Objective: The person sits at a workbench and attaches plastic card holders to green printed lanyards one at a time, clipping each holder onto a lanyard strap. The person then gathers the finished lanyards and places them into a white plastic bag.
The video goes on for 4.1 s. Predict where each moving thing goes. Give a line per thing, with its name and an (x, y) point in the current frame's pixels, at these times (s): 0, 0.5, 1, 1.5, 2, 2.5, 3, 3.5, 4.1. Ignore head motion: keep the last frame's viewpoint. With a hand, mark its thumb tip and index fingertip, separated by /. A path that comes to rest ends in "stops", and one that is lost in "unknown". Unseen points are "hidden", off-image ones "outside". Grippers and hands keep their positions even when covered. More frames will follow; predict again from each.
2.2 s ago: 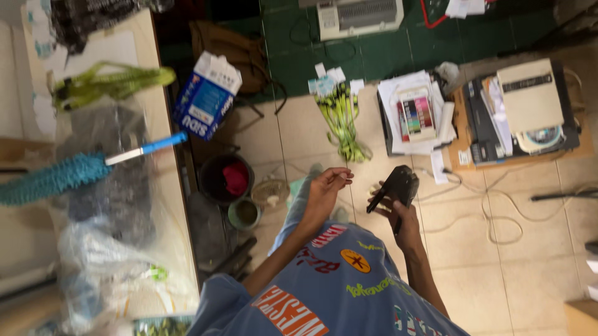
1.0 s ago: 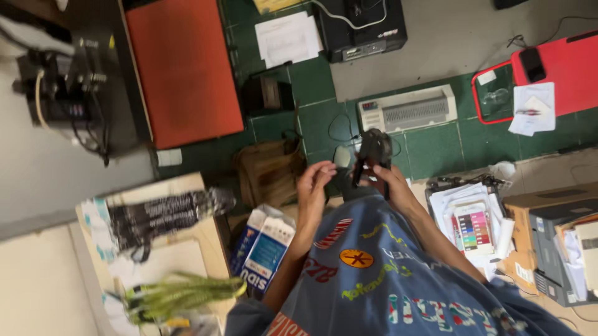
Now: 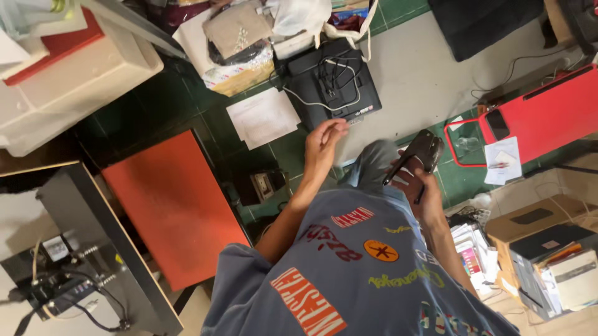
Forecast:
black handheld stapler: (418, 157) (412, 60) outside outside outside outside outside hidden hidden
white plastic bag: (301, 15) (301, 15) (301, 15) (301, 15) (301, 15) (289, 17) outside (337, 12) (314, 38)
left hand: (338, 130)/(342, 124) (335, 89)/(337, 86) (378, 43)/(379, 43) (367, 71)/(370, 71) (368, 60)/(371, 60) (358, 56)/(362, 55) (351, 69)/(354, 68) (325, 35)/(318, 34) (324, 79)/(314, 71)
right hand: (418, 171)/(399, 154) (409, 68)/(401, 81) outside outside outside (294, 22)/outside outside (340, 11)/outside outside

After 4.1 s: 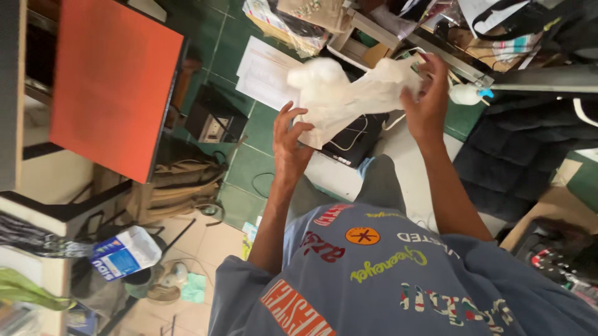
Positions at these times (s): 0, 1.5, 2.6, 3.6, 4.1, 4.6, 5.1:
white plastic bag: (350, 95) (319, 166) (167, 240) (172, 286) (147, 299) (128, 284) (117, 284)
bundle of black printed lanyards: (37, 239) (37, 239) (37, 239) (37, 239) (1, 217) (10, 213) outside
left hand: (315, 140)/(312, 131) (275, 199)/(261, 191) (176, 301)/(171, 299) (143, 295)/(144, 289) (113, 300)/(116, 292) (108, 311)/(111, 302) (105, 318)/(108, 309)
right hand: (405, 94)/(423, 71) (365, 147)/(371, 150) (144, 198)/(131, 201) (8, 219)/outside (14, 205)/(17, 230) (15, 213)/(24, 212) (4, 220)/outside

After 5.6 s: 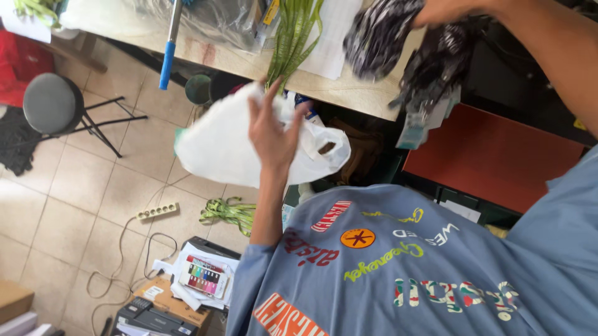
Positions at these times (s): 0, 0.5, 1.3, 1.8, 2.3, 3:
white plastic bag: (248, 142) (261, 52) (336, 115) (319, 118) (333, 194) (367, 133)
bundle of black printed lanyards: (416, 42) (392, 97) (398, 97) (425, 100) (430, 153) (487, 195)
left hand: (308, 106)/(278, 80) (367, 77)/(375, 54) (338, 59)/(351, 41) (399, 110)/(389, 108) (405, 167)/(401, 162) (346, 83)/(375, 58)
right hand: (409, 48)/(410, 27) (385, 93)/(398, 79) (407, 120)/(403, 92) (469, 84)/(440, 50) (482, 180)/(424, 149) (568, 170)/(512, 156)

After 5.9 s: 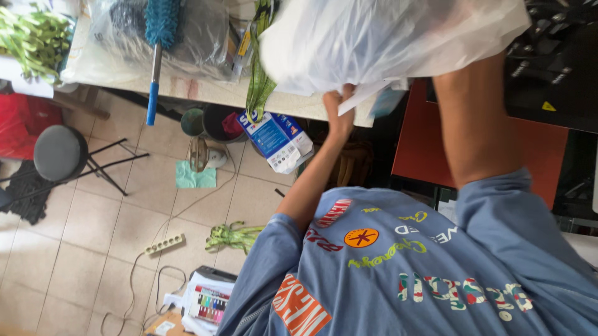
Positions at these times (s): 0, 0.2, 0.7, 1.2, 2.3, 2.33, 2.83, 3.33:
white plastic bag: (383, 42) (376, 47) (357, 86) (306, 58) (288, 70) (285, 69) (268, 72) (275, 72)
bundle of black printed lanyards: (374, 42) (374, 61) (373, 101) (318, 80) hidden hidden (339, 61) (339, 61)
left hand: (353, 73)/(357, 82) (345, 100)/(368, 110) (275, 163)/(296, 189) (229, 57)/(250, 78) (279, 109)/(270, 101) (279, 110)/(270, 102) (251, 121)/(245, 106) (263, 126)/(264, 112)
right hand: outside outside (415, 17)/(396, 18) (326, 6)/(314, 18) outside/(253, 5) (235, 4)/(240, 8) (218, 62)/(188, 56) (224, 81)/(194, 66)

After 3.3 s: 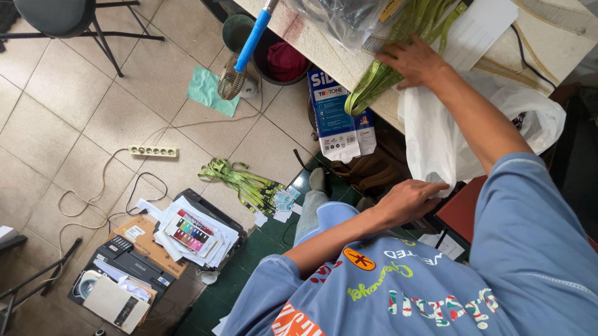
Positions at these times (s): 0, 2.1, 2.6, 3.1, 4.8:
white plastic bag: (467, 126) outside outside outside (575, 199)
bundle of green printed lanyards: (404, 49) outside outside (570, 205) hidden
left hand: (437, 202)/(446, 186) outside outside unknown

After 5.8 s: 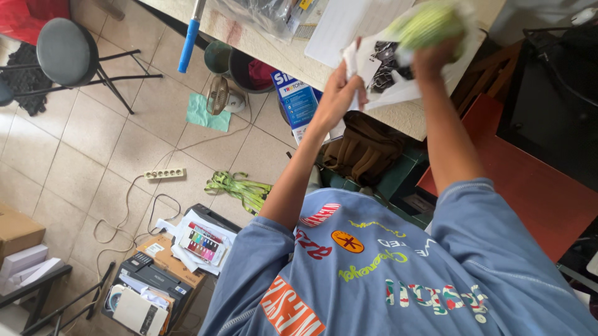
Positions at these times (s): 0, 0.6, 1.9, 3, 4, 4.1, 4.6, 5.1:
white plastic bag: (392, 65) (406, 65) (423, 10) hidden hidden hidden hidden hidden
bundle of green printed lanyards: (423, 54) (387, 71) hidden hidden hidden hidden hidden hidden
left hand: (363, 79)/(359, 38) (357, 94)/(367, 71) unknown

